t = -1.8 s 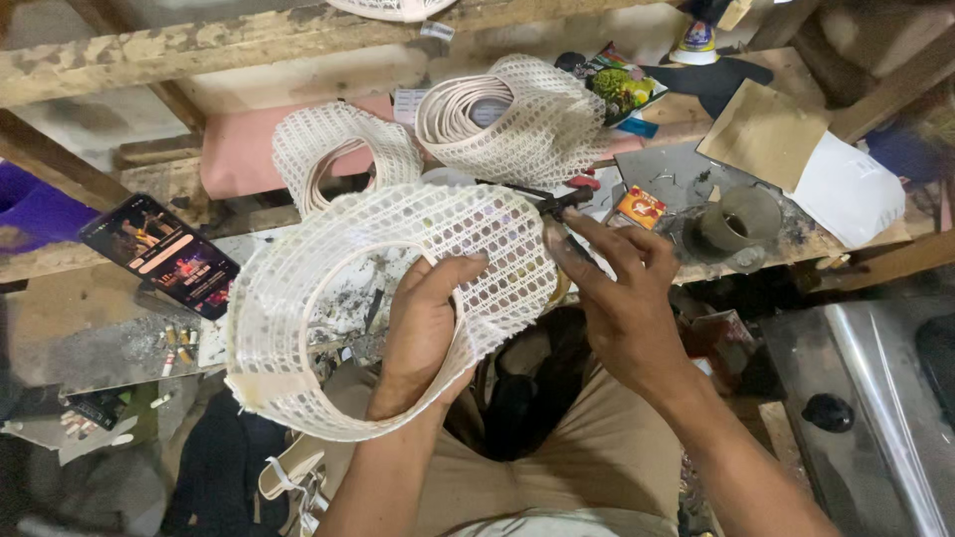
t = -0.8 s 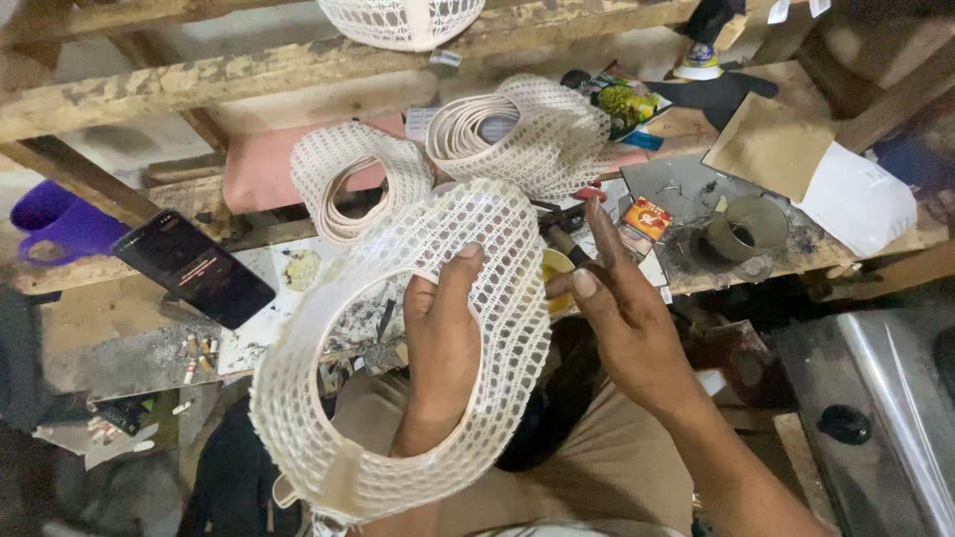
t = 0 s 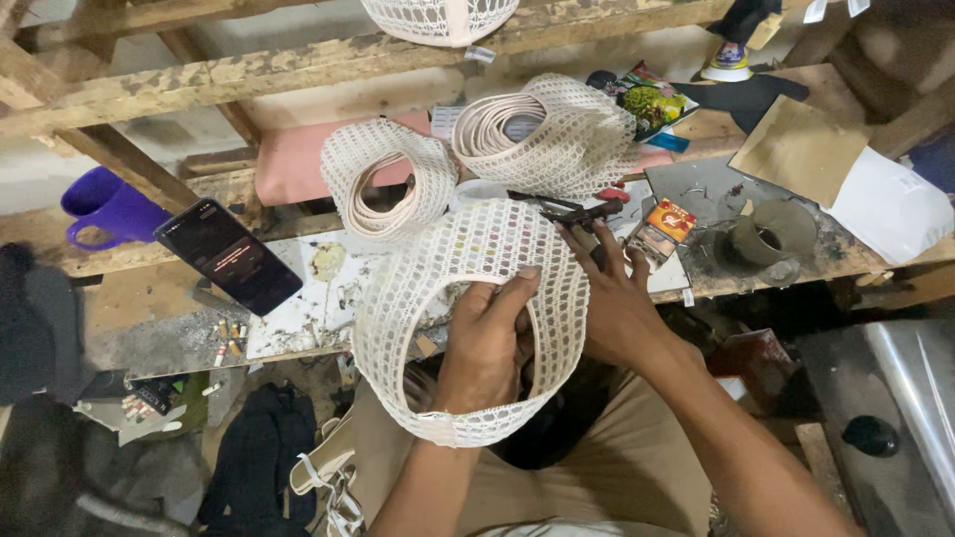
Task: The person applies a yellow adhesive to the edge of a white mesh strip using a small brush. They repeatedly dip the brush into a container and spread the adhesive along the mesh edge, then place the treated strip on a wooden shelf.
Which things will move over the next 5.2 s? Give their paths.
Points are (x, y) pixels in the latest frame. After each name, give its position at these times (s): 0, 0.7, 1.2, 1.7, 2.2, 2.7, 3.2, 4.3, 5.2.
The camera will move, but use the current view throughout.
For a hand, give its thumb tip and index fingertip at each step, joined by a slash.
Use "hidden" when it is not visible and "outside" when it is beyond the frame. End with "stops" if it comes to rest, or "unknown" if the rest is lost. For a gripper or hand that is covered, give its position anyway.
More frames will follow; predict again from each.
white mesh strip (shoe upper): (477, 261) (479, 263) (495, 282) (484, 274) (473, 269) (485, 266) (464, 257) (494, 258) (459, 242)
left hand: (529, 276)/(542, 265) (508, 280)/(519, 272) (528, 305)/(540, 299) (517, 288)/(525, 276) (510, 282)/(513, 275) (515, 278)/(529, 271) (493, 287)/(498, 263) (539, 295)/(545, 297) (480, 262)/(494, 266)
right hand: (556, 319)/(541, 251) (598, 278)/(591, 257) (597, 264)/(574, 215) (608, 277)/(575, 231) (599, 290)/(556, 267) (590, 281)/(593, 215) (578, 308)/(575, 265) (605, 293)/(575, 246) (568, 316)/(567, 280)

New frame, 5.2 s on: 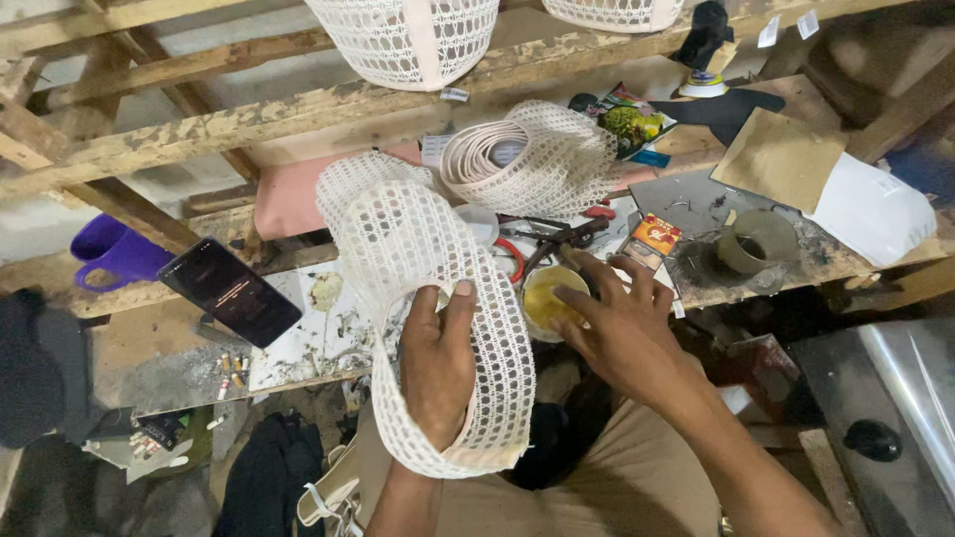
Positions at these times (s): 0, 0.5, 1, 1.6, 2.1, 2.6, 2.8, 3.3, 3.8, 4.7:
white mesh strip (shoe upper): (448, 268) (439, 278) (482, 273) (477, 270) (443, 269) (482, 273) (468, 270) (492, 281) (488, 282) (419, 292)
left hand: (468, 287)/(483, 289) (488, 310)/(494, 299) (527, 312)/(513, 331) (502, 287)/(511, 284) (475, 287)/(487, 297) (502, 289)/(510, 278) (477, 282)/(490, 269) (515, 298)/(525, 274) (481, 274)/(494, 272) (500, 314)/(506, 292)
right hand: (559, 333)/(556, 298) (553, 313)/(561, 304) (586, 318)/(572, 270) (587, 366)/(550, 317) (582, 375)/(538, 340) (590, 338)/(550, 319) (585, 387)/(546, 383) (593, 346)/(557, 306) (537, 453)/(593, 306) (593, 347)/(547, 324)

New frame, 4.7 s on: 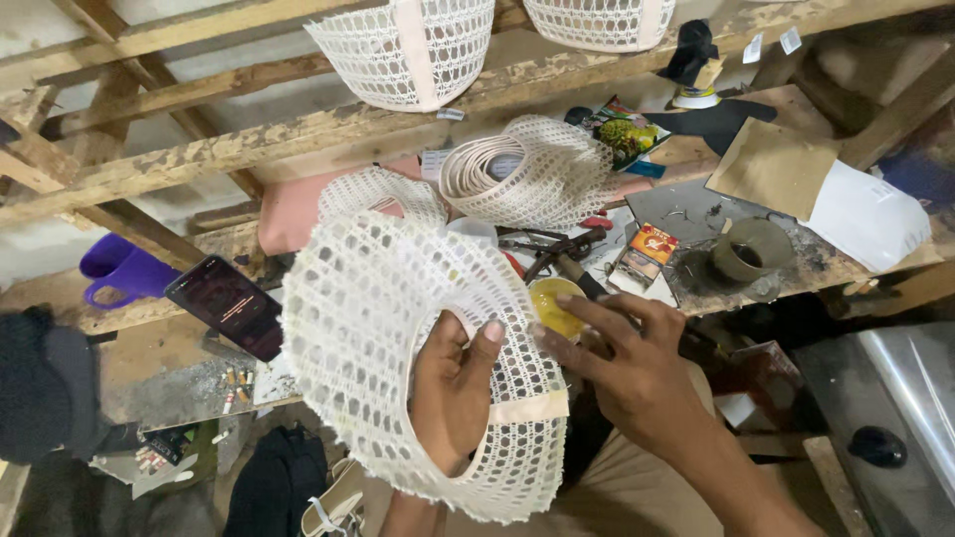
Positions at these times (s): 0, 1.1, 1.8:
white mesh strip (shoe upper): (418, 306) (460, 299) (557, 215)
left hand: (497, 326)/(503, 304) (536, 372)/(550, 340) (540, 360)/(553, 334)
right hand: (591, 357)/(544, 336) (608, 313)/(617, 255) (580, 362)/(724, 275)

